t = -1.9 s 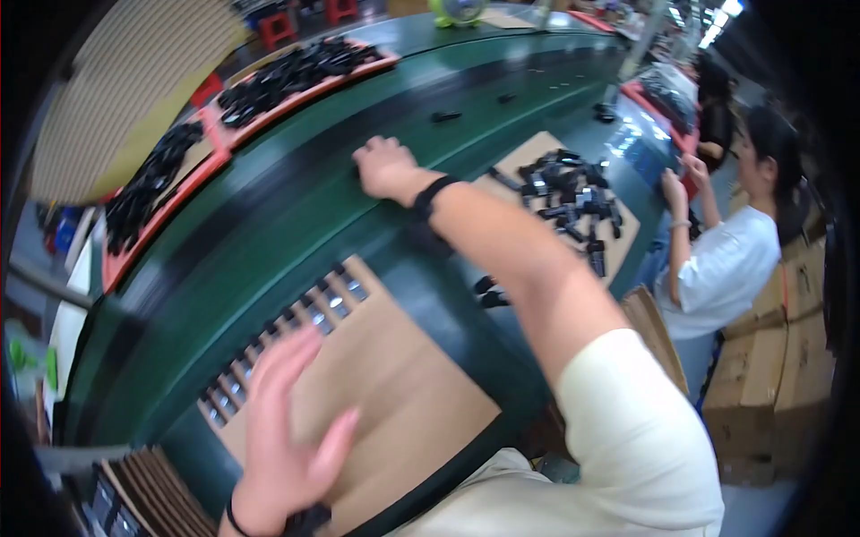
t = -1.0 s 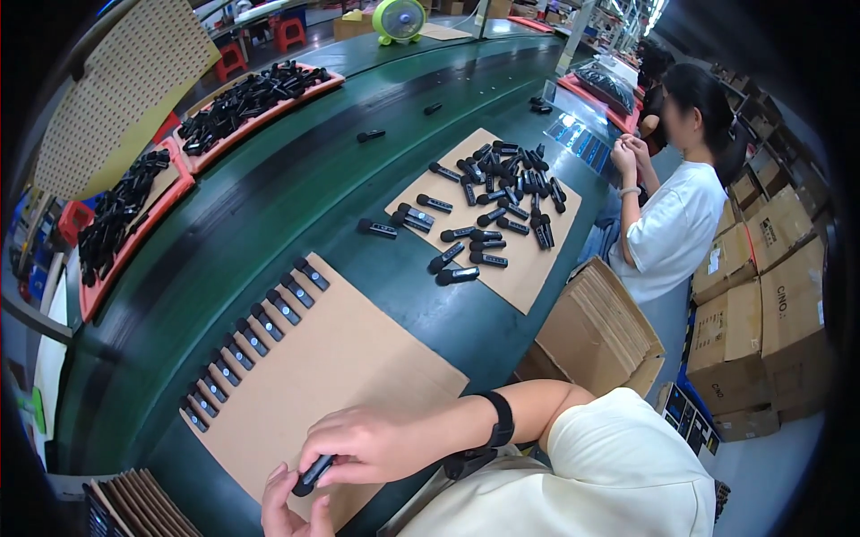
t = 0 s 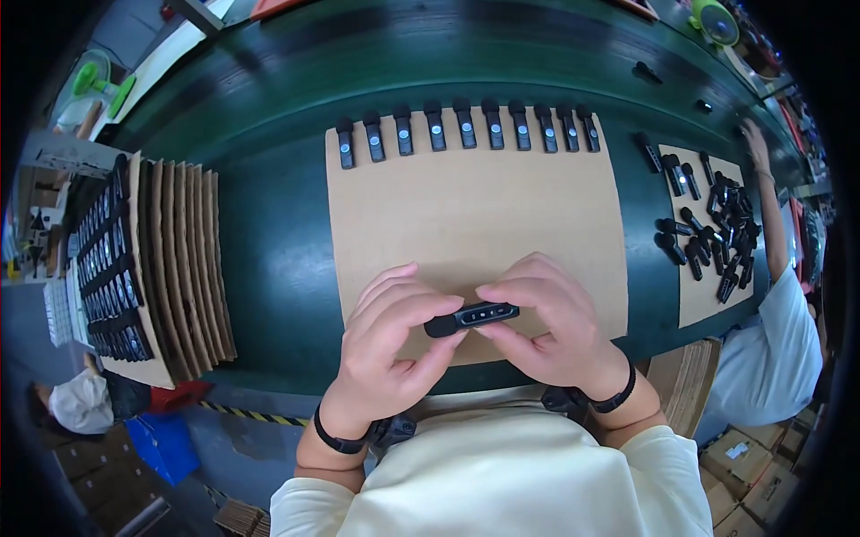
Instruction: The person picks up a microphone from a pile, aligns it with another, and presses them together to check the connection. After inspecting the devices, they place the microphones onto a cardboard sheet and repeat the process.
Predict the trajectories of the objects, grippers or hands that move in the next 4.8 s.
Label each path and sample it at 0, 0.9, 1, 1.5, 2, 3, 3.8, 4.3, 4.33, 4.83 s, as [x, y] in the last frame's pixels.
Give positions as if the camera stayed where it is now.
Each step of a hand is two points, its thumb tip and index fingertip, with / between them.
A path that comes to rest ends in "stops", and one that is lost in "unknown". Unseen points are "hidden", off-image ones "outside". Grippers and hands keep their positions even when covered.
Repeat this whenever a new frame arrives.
black clip-on microphone: [472, 318] [471, 313] [470, 316] [452, 324] [336, 222] [350, 196] stops
black clip-on microphone: [648, 72] [648, 72] [648, 72] [648, 72] [648, 72] [648, 72] [648, 72] [514, 52] [512, 52] [465, 167]
black clip-on microphone: [704, 106] [704, 106] [704, 106] [704, 106] [704, 106] [704, 106] [632, 88] [528, 40] [526, 42] [511, 172]
left hand: [456, 331]/[452, 303] [460, 326]/[461, 295] [464, 328]/[468, 297] [441, 330]/[448, 306] [332, 237]/[335, 215] [351, 234]/[350, 201] [296, 276]/[290, 248] [310, 285]/[304, 260] [314, 286]/[306, 261] [408, 300]/[393, 256]
right hand: [481, 326]/[485, 292] [486, 330]/[488, 295] [483, 332]/[481, 300] [466, 346]/[448, 315] [529, 321]/[514, 307] [562, 293]/[554, 282] [636, 90]/[637, 81] [535, 48]/[535, 36] [533, 50]/[533, 37] [510, 174]/[497, 149]

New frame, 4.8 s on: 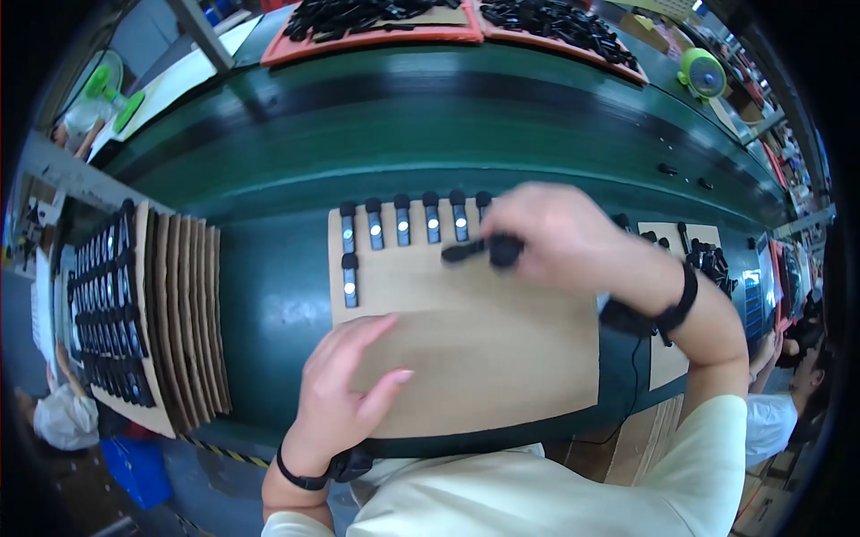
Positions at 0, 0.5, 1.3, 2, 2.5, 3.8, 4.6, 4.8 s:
black clip-on microphone: [465, 250] [414, 387] [414, 404] [419, 409] [423, 414] [395, 415] [384, 288] [383, 281]
black clip-on microphone: [505, 250] [511, 399] [475, 404] [489, 403] [491, 407] [424, 412] [423, 296] [418, 285]
left hand: [406, 373]/[395, 332] [423, 400]/[415, 375] [419, 411]/[409, 389] unknown
right hand: [505, 255]/[495, 232] [522, 385]/[522, 362] [492, 399]/[487, 371] [493, 402]/[498, 376] [496, 402]/[499, 381] [462, 391]/[446, 373] [451, 317]/[447, 306] [446, 314]/[442, 300]

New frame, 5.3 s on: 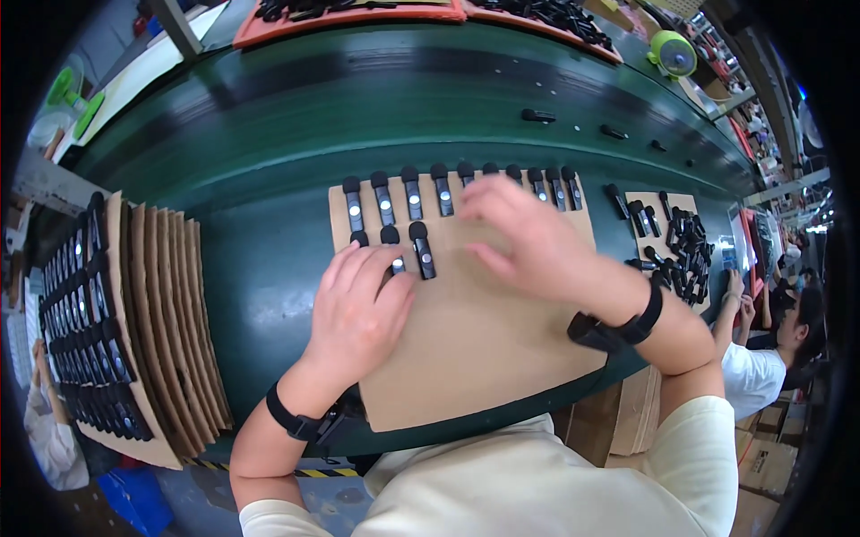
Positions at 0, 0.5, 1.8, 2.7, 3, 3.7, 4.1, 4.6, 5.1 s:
black clip-on microphone: [539, 117] [522, 114] [367, 360] [464, 388] [465, 393] [460, 391] [468, 378] [488, 368] [470, 271]
black clip-on microphone: [614, 132] hidden [578, 133] [549, 359] [547, 366] [538, 362] [546, 357] [514, 365] [506, 259]
left hand: [403, 296]/[409, 280] [395, 317]/[399, 300] [357, 375]/[338, 353] [444, 389]/[434, 365] [446, 396]/[440, 375] [447, 393]/[442, 374] [446, 381]/[450, 362] [461, 371]/[471, 350] [454, 286]/[464, 264]
right hand: [478, 243]/[471, 218] [533, 121]/[525, 104] [575, 149]/[570, 137] [519, 367]/[522, 338] [515, 372]/[521, 346] [514, 370]/[520, 349] [534, 362]/[535, 330] [498, 361]/[498, 341] [514, 269]/[506, 251]

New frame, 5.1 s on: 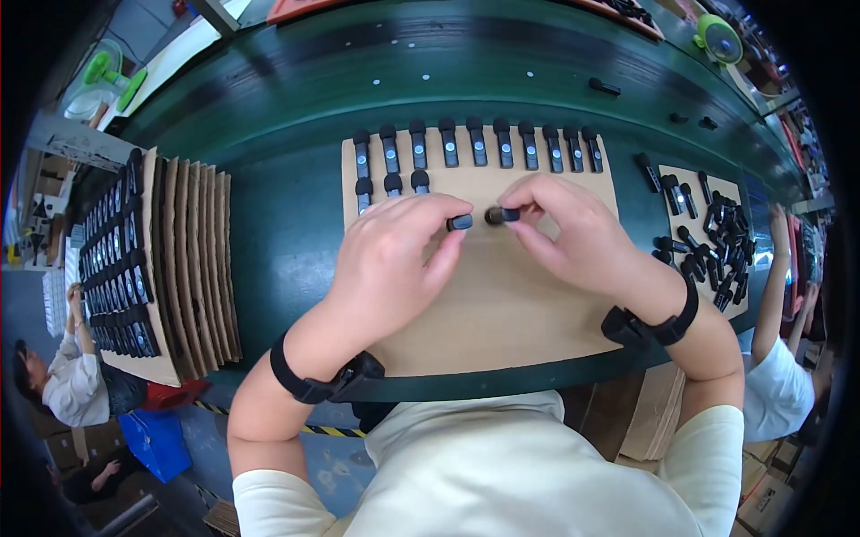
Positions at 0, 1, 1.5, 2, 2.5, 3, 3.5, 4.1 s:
black clip-on microphone: [458, 223] [446, 194] stops
black clip-on microphone: [503, 215] [475, 194] stops
black clip-on microphone: [605, 87] [605, 87] [605, 87] [505, 148] [435, 258] [418, 283] [432, 328] [444, 349]
black clip-on microphone: [679, 118] [679, 118] [679, 118] [679, 118] [638, 109] [614, 106] [552, 312] [527, 332]
left hand: [451, 240]/[459, 218] [449, 242]/[458, 220] [417, 294]/[418, 268] [427, 290]/[425, 258] [411, 307]/[403, 274] [398, 311]/[385, 290] [418, 342]/[405, 319] [443, 357]/[435, 333]
right hand: [521, 231]/[511, 211] [509, 230]/[506, 205] [574, 91]/[575, 80] [538, 171]/[534, 152] [607, 100]/[603, 83] [619, 123]/[612, 109] [531, 343]/[533, 306] [523, 351]/[522, 311]

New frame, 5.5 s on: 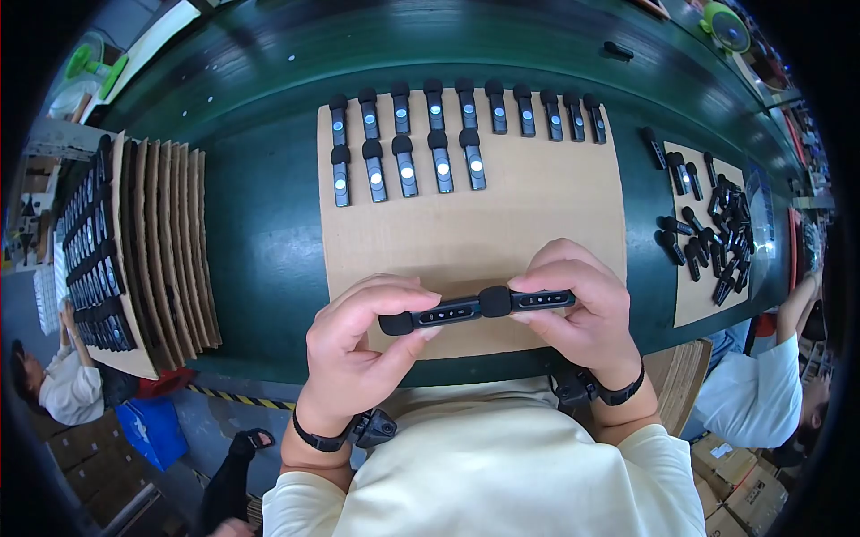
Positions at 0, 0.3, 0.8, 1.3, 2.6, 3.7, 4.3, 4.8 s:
black clip-on microphone: [430, 315] [427, 304] [457, 291] [474, 297] [496, 168] [512, 156] stops
black clip-on microphone: [527, 301] [521, 298] [523, 295] [514, 303] [539, 176] [544, 158] stops
black clip-on microphone: [618, 51] [618, 51] [618, 51] [618, 51] [618, 51] [495, 30] [531, 227] [499, 282]
left hand: [433, 331]/[426, 302] [432, 315]/[430, 285] [449, 304]/[453, 268] [470, 312]/[464, 280] [485, 233]/[499, 214] [395, 291]/[394, 275] [471, 286]/[471, 249] [481, 304]/[471, 287]
right hand: [512, 316]/[511, 284] [519, 313]/[518, 282] [521, 305]/[519, 263] [491, 310]/[497, 274] [533, 226]/[531, 209] [514, 41]/[507, 26] [558, 241]/[542, 209] [501, 274]/[491, 246]

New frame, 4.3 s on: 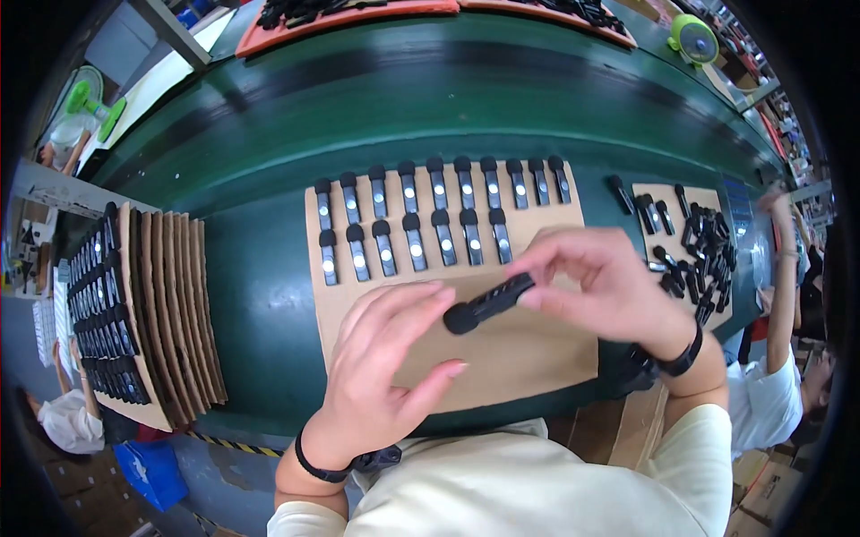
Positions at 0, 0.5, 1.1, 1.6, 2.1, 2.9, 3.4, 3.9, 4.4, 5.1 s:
black clip-on microphone: [489, 302] [462, 390] [458, 390] [457, 375] [449, 385] [467, 359] [530, 247] [532, 204] [557, 208] [557, 208]
black clip-on microphone: [621, 195] [621, 195] [621, 195] [621, 195] [621, 195] [621, 195] [621, 195] [621, 195] [626, 179] [524, 371]
left hand: [447, 347]/[442, 317] [457, 363]/[445, 351] [452, 361]/[442, 349] [452, 363]/[438, 339] [450, 368]/[446, 341] [450, 351]/[444, 335] [336, 337]/[328, 327] [323, 327]/[317, 319] [338, 346]/[333, 338] [461, 387]/[462, 346]
right hand: [527, 297]/[509, 269] [472, 336]/[462, 311] [485, 321]/[471, 322] [490, 338]/[477, 310] [476, 372]/[478, 328] [492, 351]/[489, 328] [555, 273]/[551, 255] [550, 248]/[545, 229] [636, 184]/[636, 167] [504, 381]/[497, 344]

